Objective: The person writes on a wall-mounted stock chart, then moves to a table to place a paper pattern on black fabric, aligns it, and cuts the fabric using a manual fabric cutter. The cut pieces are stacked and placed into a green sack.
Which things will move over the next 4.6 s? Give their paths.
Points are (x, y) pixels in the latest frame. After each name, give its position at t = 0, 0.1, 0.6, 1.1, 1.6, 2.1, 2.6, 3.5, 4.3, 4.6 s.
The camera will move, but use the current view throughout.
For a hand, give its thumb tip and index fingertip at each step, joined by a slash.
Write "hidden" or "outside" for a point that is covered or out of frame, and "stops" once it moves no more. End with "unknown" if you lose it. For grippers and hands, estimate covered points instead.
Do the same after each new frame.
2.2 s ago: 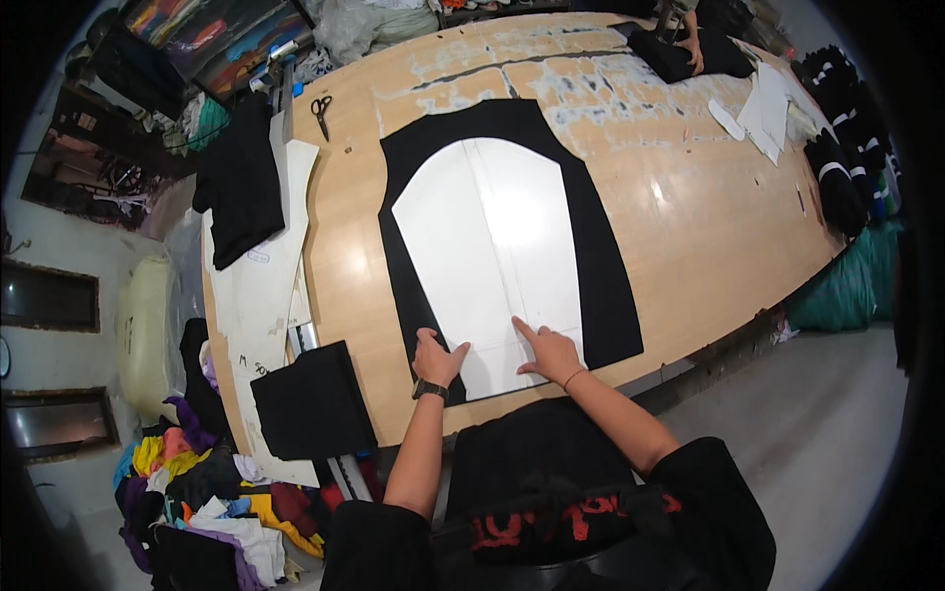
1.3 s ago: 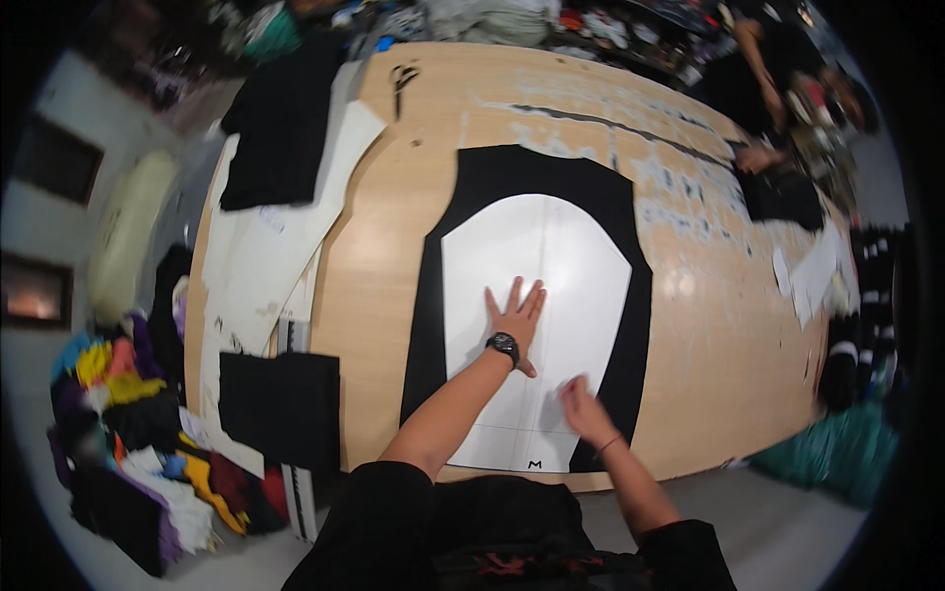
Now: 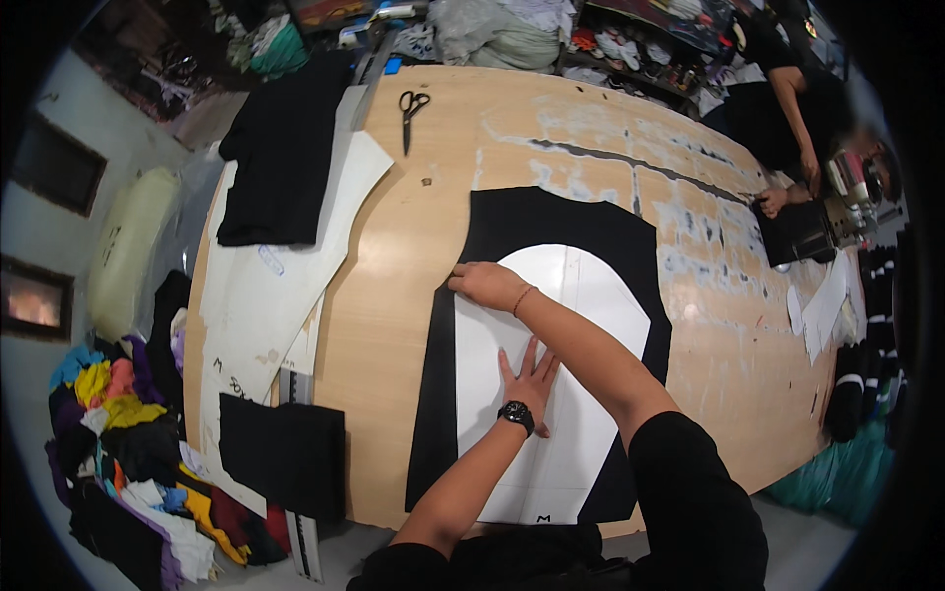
blue tailor's chalk: (452, 279) (464, 270) (527, 236) (490, 248) (545, 235) (598, 260) (629, 304) (635, 319) (577, 483) (568, 502)
left hand: (540, 437)/(554, 357) (541, 437)/(553, 352) (538, 438)/(552, 350) (538, 438)/(551, 349) (536, 439)/(550, 351) (534, 439)/(548, 348) (528, 435)/(541, 346) (527, 430)/(556, 350) (525, 424)/(565, 350) (525, 420)/(565, 346)
right hand: (463, 289)/(457, 287) (476, 280)/(472, 277) (533, 247)/(527, 245) (499, 262)/(494, 258) (550, 247)/(545, 243) (600, 266)/(600, 263) (630, 310)/(632, 305) (634, 321)/(636, 322) (578, 482)/(581, 484) (568, 503)/(571, 504)

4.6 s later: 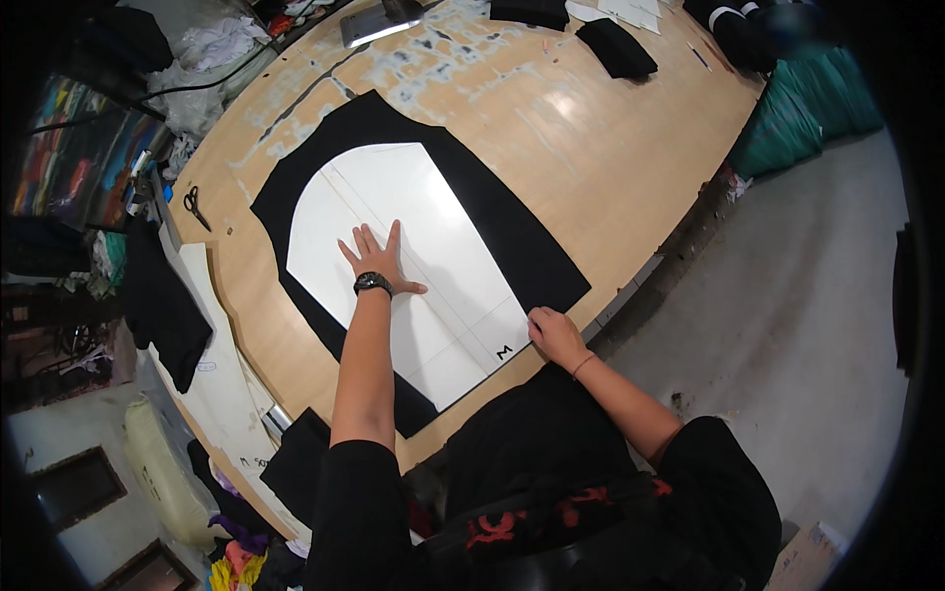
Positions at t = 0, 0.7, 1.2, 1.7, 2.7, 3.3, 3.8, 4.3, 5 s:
blue tailor's chalk: (530, 322) (533, 328) (575, 339) (447, 398) (527, 372) (641, 169) (420, 170) (431, 387) (457, 395)
right hand: (531, 323)/(535, 321) (534, 331)/(538, 328) (575, 339)/(576, 334) (446, 400)/(450, 394) (522, 369)/(524, 366) (634, 163)/(637, 162) (415, 169)/(416, 165) (433, 387)/(431, 386) (460, 386)/(457, 385)

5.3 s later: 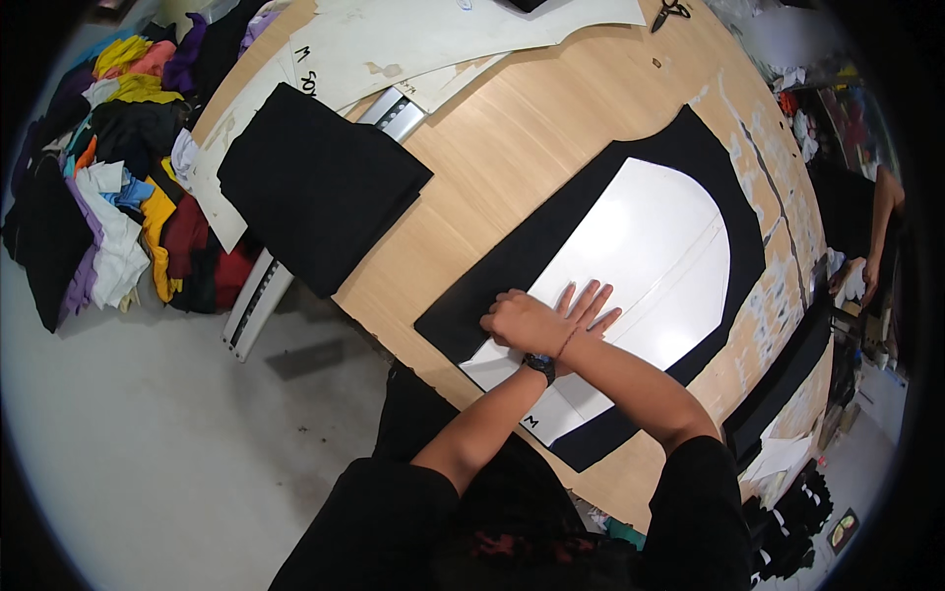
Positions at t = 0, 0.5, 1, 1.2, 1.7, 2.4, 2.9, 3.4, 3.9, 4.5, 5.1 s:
white paper sleeve pattern marked M: (614, 295) (614, 295) (614, 295) (614, 295) (618, 305) (630, 320) (391, 110) (281, 121) (289, 140) stops
blue tailor's chalk: (486, 328) (548, 250) (631, 153) (689, 176) (632, 390) (670, 392) (404, 289) (471, 365) (494, 427) hidden hidden
left hand: (604, 340)/(618, 308) (595, 340)/(613, 313) (591, 341)/(613, 313) (593, 339)/(614, 311) (547, 299)/(548, 267) (523, 274)/(513, 267) (392, 204)/(442, 205) (261, 141)/(271, 132) (304, 142)/(304, 120) (595, 168)/(599, 153) (583, 186)/(604, 156)
right hand: (501, 332)/(499, 329) (559, 259)/(559, 254) (637, 156)/(635, 150) (692, 183)/(692, 178) (641, 391)/(632, 386) (673, 393)/(665, 391) (418, 304)/(416, 296) (473, 366)/(469, 365) (494, 421)/(489, 421) (479, 484)/(474, 485) (526, 482)/(520, 485)

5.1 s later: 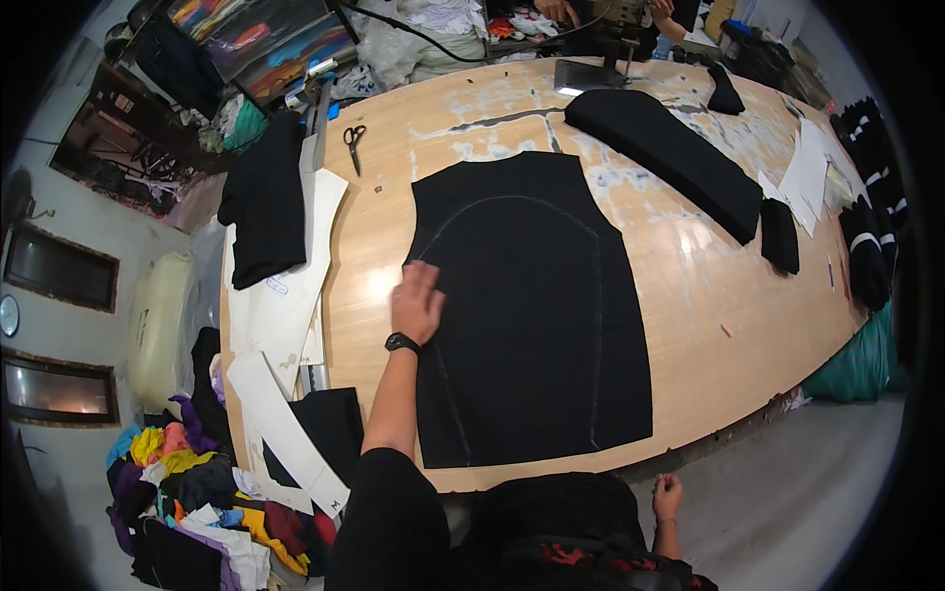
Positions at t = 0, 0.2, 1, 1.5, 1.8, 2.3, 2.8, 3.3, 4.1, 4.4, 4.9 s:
blue tailor's chalk: hidden hidden hidden hidden hidden (643, 465) (730, 476) (770, 480) (832, 359) (833, 281) (833, 240)
left hand: (427, 301)/(414, 276) (371, 292)/(339, 294) (389, 305)/(356, 312) (399, 404)/(373, 390) (390, 435)/(365, 421) (556, 441)/(562, 431) unknown
right hand: (661, 475)/(660, 481) (667, 454)/(666, 460) (668, 460)/(667, 465) (732, 349)/(735, 342) (713, 335)/(714, 337) (632, 444)/(632, 448) (720, 459)/(716, 465) (766, 472)/(760, 476) (824, 353)/(822, 359) (820, 275)/(820, 279) (823, 243)/(823, 237)

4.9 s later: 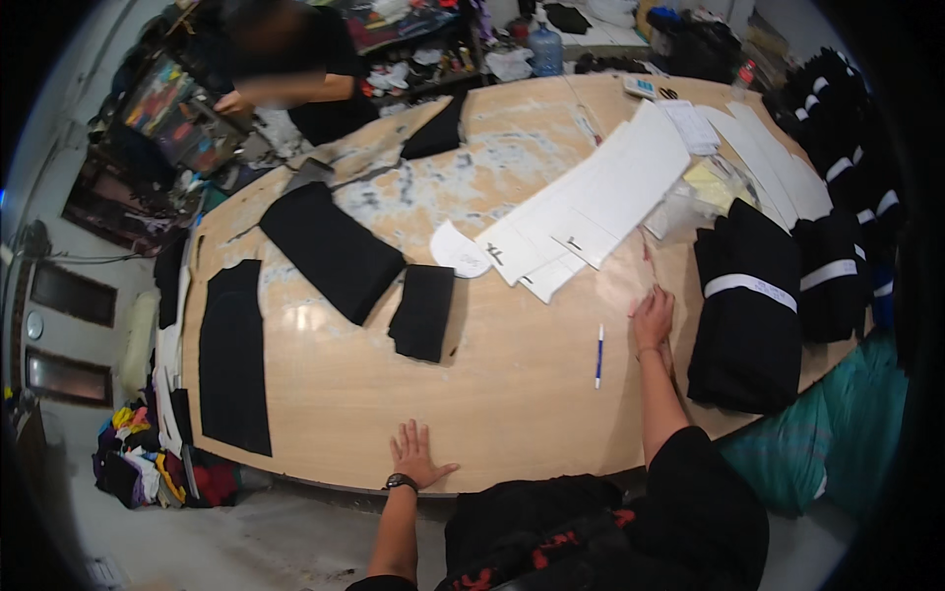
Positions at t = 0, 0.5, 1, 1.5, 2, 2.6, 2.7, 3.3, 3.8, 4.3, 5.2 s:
small stack of black cut fabric: (422, 312) (422, 312) (419, 311) (424, 353) (474, 384) (482, 383) stops
left hand: (458, 468)/(420, 425) (460, 472)/(422, 430) (466, 466)/(429, 423) (472, 461)/(437, 418) (392, 431)/(373, 405) (310, 250)/(297, 234) (306, 236)/(297, 220) (319, 231)/(308, 212) stops
right hand: (651, 296)/(655, 285) (574, 300)/(584, 288) (420, 308)/(462, 306) (431, 350)/(464, 333) (497, 370)/(522, 350) (474, 292)/(490, 272) (428, 314)/(437, 290) (348, 334)/(347, 310) (347, 332)/(345, 308) (325, 306)/(331, 289) (328, 301)/(325, 278)

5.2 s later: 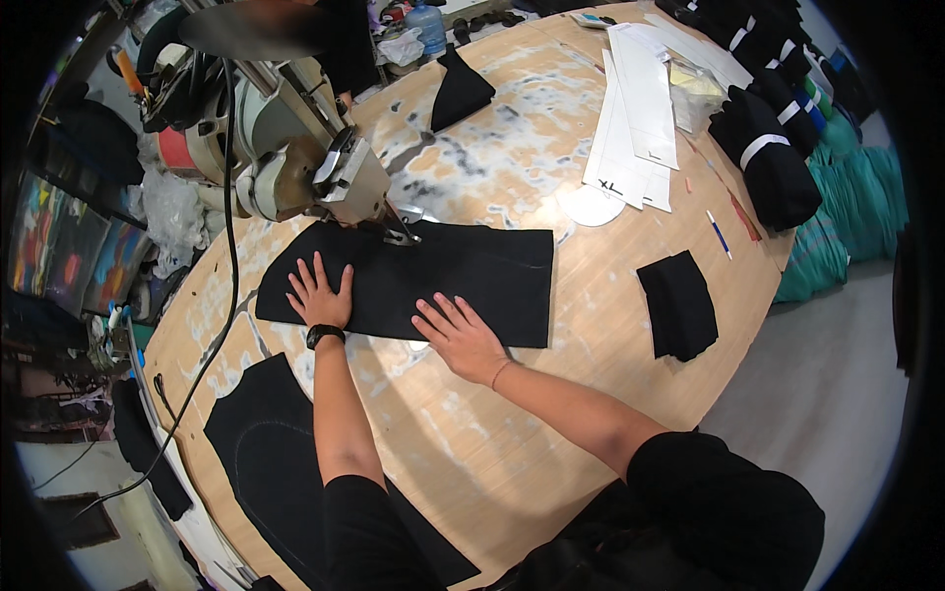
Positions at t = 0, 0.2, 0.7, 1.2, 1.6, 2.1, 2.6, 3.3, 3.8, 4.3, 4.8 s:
right hand: (437, 345)/(418, 317) (435, 345)/(417, 317) (433, 345)/(417, 317) (485, 347)/(471, 318) (502, 345)/(482, 325) (501, 343)/(477, 326) (501, 344)/(476, 326) (489, 354)/(477, 327) (492, 350)/(476, 326) (478, 371)/(467, 334) (685, 315)/(703, 305)

